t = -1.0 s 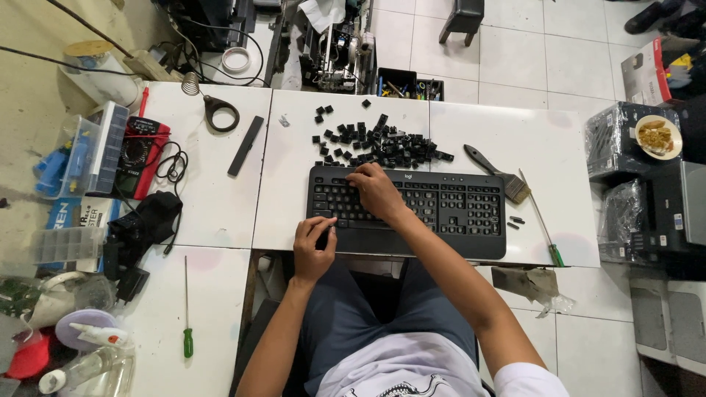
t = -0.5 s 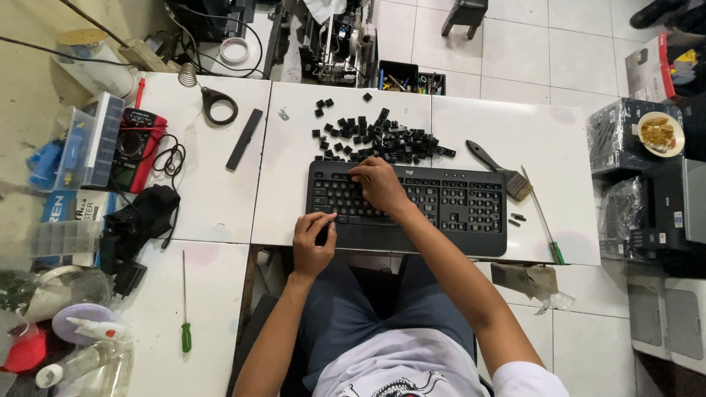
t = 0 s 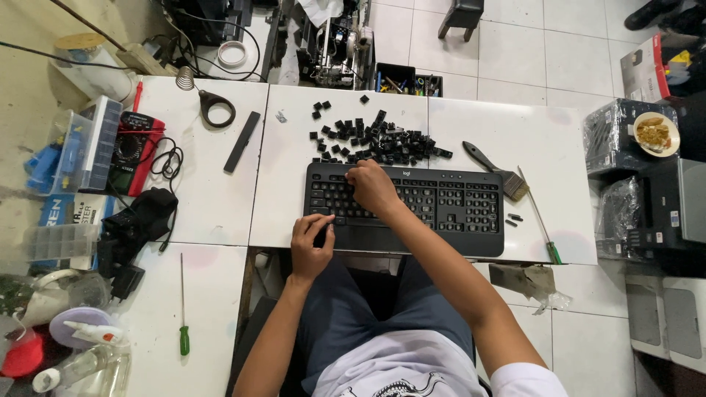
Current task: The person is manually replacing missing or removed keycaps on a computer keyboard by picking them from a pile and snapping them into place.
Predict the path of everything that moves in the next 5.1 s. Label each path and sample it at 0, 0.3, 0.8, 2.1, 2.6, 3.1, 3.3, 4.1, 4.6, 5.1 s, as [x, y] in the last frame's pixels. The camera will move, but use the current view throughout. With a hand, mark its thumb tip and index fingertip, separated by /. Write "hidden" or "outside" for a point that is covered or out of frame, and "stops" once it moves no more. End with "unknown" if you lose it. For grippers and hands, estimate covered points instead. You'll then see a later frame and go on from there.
small black keycap: [335, 149] [335, 149] [335, 149] [335, 149] [335, 149] [335, 149] [335, 149] [335, 149] [333, 149] [355, 183]
right hand: [351, 181]/[350, 181] [353, 191]/[352, 181] [345, 198]/[347, 178] [351, 181]/[349, 175] [352, 179]/[352, 175] [356, 188]/[355, 184] [352, 188]/[347, 178] [341, 179]/[351, 172] [335, 154]/[331, 147] [364, 181]/[355, 175]

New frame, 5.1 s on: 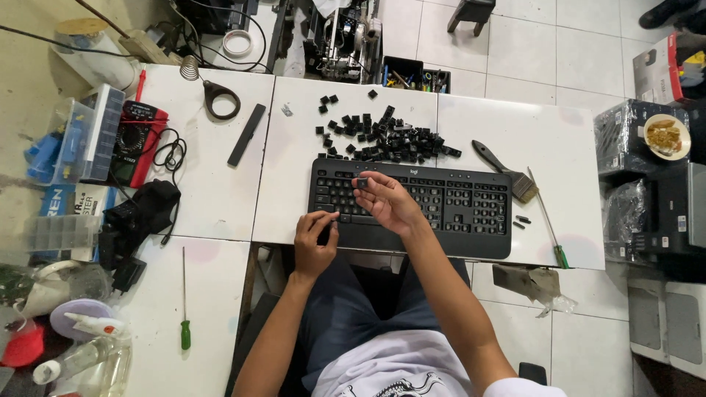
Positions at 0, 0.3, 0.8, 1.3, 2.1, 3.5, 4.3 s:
small black keycap: [361, 183] [353, 197] [349, 226] [361, 236] [386, 212] stops
left hand: [334, 222]/[339, 214] [337, 223]/[338, 212] [349, 234]/[351, 221] [357, 240]/[363, 240] [357, 240]/[366, 235] stops
right hand: [371, 181]/[361, 174] [359, 196]/[353, 185] [346, 230]/[350, 222] [364, 244]/[363, 233] [384, 218]/[381, 207] stops

